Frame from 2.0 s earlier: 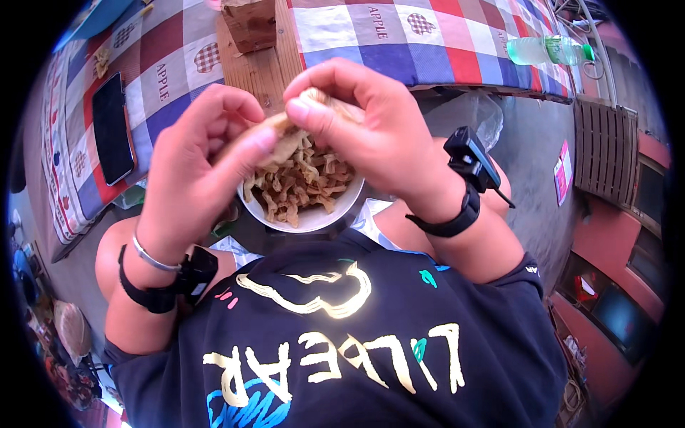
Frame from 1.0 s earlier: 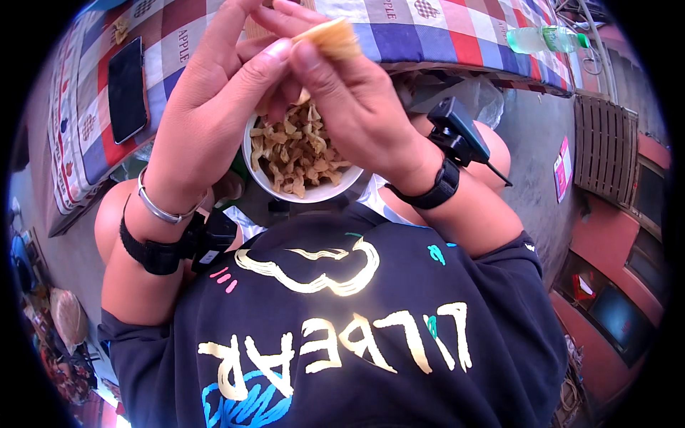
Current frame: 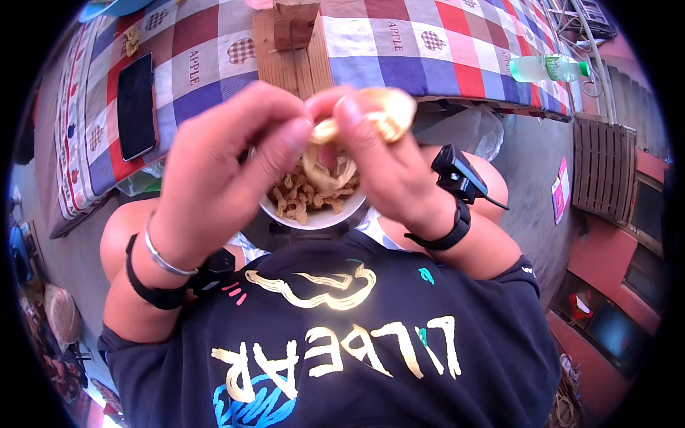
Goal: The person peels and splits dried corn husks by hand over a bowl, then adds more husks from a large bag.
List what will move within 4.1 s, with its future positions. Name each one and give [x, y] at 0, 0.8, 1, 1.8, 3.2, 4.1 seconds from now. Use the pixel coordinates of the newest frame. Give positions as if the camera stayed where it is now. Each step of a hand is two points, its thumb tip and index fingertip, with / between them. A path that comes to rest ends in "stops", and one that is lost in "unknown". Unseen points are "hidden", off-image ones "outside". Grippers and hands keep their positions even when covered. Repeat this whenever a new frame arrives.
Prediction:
long pale yellow husk strip: [334, 131] [385, 160] [376, 148] [356, 171] [316, 149] [264, 68]
left hand: [303, 135]/[306, 131] [303, 139]/[299, 103] [311, 181]/[314, 139] [300, 218]/[303, 155] [303, 192]/[286, 154] [250, 72]/[263, 64]
right hand: [346, 111]/[316, 142] [315, 164]/[336, 130] [334, 156]/[339, 114] [328, 182]/[353, 190] [323, 181]/[315, 124] [337, 110]/[345, 99]

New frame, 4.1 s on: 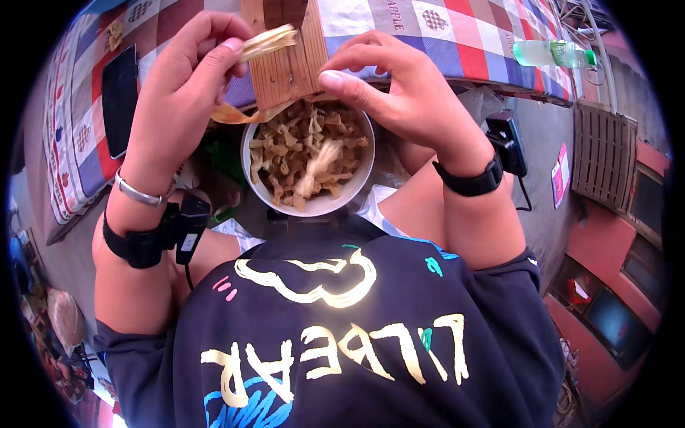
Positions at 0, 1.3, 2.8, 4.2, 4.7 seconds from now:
long pale yellow husk strip: [257, 48] [325, 95] [377, 151] [385, 123] [412, 68]
left hand: [241, 53]/[256, 44] [294, 95]/[302, 87] [320, 164]/[320, 115] [342, 180]/[357, 142] [354, 163]/[374, 135]
right hand: [337, 90]/[345, 79] [338, 109]/[301, 104] [330, 162]/[333, 126] [388, 93]/[374, 132] [408, 54]/[390, 129]

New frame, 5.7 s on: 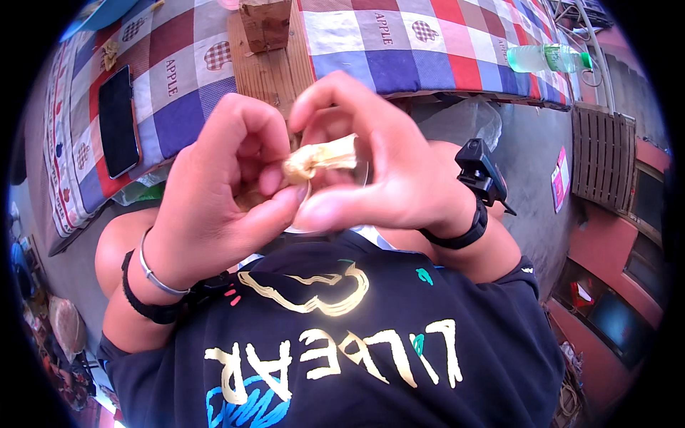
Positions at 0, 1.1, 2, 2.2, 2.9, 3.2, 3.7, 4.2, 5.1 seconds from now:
long pale yellow husk strip: [305, 164] [245, 73] [297, 260] [314, 182] [337, 169] [357, 195] [311, 188] [338, 199] [309, 218]
left hand: [294, 193]/[281, 145] [239, 92]/[236, 76] [344, 206]/[340, 170] [350, 157]/[359, 122] [290, 184]/[271, 148] [290, 174]/[279, 134] [261, 188]/[255, 197] [300, 233]/[306, 175] [223, 233]/[210, 217]
right hand: [311, 185]/[309, 152] [332, 148]/[334, 124] [312, 276]/[323, 264] [284, 247]/[288, 251] [317, 195]/[310, 165] [303, 173]/[333, 147] [331, 213]/[331, 178] [321, 218]/[342, 221] [357, 206]/[403, 243]

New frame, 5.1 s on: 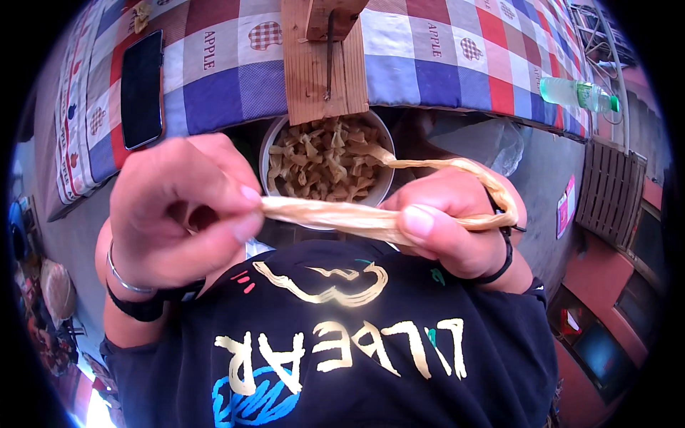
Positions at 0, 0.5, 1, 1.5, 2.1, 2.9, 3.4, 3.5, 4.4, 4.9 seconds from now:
long pale yellow husk strip: [359, 220] [310, 168] [314, 115] [314, 61] [282, 82] [343, 250] [413, 99] [438, 104] [399, 166] [378, 180]
left hand: [257, 225]/[249, 208] [301, 229]/[285, 149] [308, 131]/[301, 117] [302, 72]/[292, 69] [269, 86]/[280, 77] [382, 211]/[379, 191] [349, 135]/[343, 136] [350, 132]/[337, 139] [348, 168]/[337, 109] [282, 170]/[275, 175]
right hand: [410, 214]/[440, 254] [378, 285]/[347, 224] [369, 97]/[362, 97] [355, 66]/[366, 62] [383, 158]/[394, 133] [329, 275]/[320, 255] [354, 164]/[345, 184] [365, 129]/[344, 147] [360, 156]/[377, 106] [392, 191]/[411, 201]

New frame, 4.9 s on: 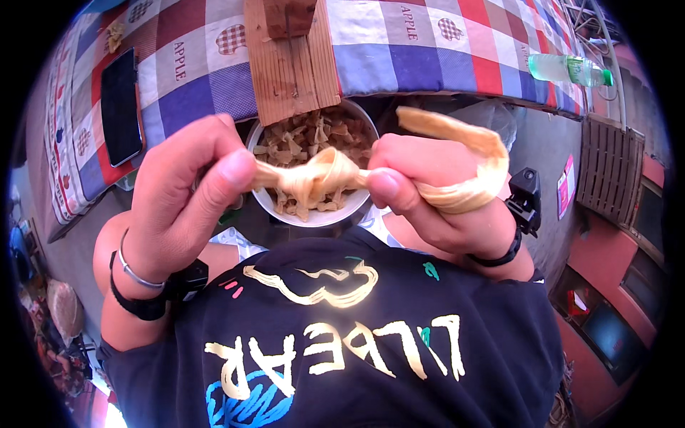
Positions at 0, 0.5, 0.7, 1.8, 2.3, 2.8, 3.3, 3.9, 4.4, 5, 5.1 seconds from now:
long pale yellow husk strip: [353, 177] [408, 173] [404, 178] [283, 102] [267, 76] [328, 63] [339, 107] [352, 150] [378, 140] [370, 197] [368, 198]
left hand: [254, 176]/[251, 180] [287, 198]/[317, 172] [301, 219]/[314, 198] [285, 121]/[270, 107] [268, 71]/[253, 69] [292, 81]/[300, 37] [331, 157]/[328, 126] [329, 157]/[334, 117] [274, 162]/[271, 136] [290, 166]/[291, 118] [299, 163]/[297, 119]
right hand: [368, 187]/[392, 195] [352, 183]/[373, 220] [352, 181]/[379, 229] [336, 83]/[333, 81] [319, 59]/[331, 51] [310, 109]/[288, 63] [335, 204]/[318, 184] [282, 244]/[303, 256] [330, 132]/[323, 129] [308, 187]/[329, 153] [317, 161]/[347, 140]

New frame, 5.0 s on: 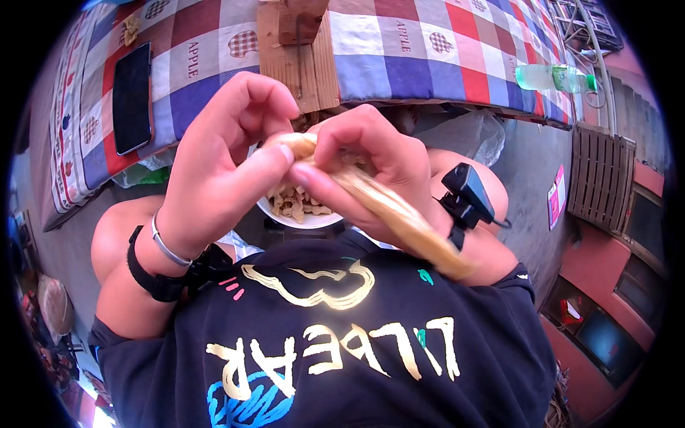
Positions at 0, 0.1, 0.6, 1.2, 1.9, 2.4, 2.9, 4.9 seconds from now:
long pale yellow husk strip: [364, 190] [362, 192] [364, 194] [410, 204] [351, 156] [381, 100] [378, 151] [368, 131]
left hand: [292, 159]/[295, 117] [300, 158]/[300, 118] [295, 169]/[286, 174] [282, 191]/[309, 164] [254, 167]/[237, 135] [270, 154]/[284, 141] [274, 256]/[233, 258] [321, 108]/[307, 74]
right hand: [307, 180]/[328, 149] [315, 159]/[344, 139] [334, 185]/[349, 155] [354, 170]/[379, 231] [402, 138]/[419, 207] [508, 78]/[451, 50] [492, 55]/[488, 78] [329, 122]/[346, 108]

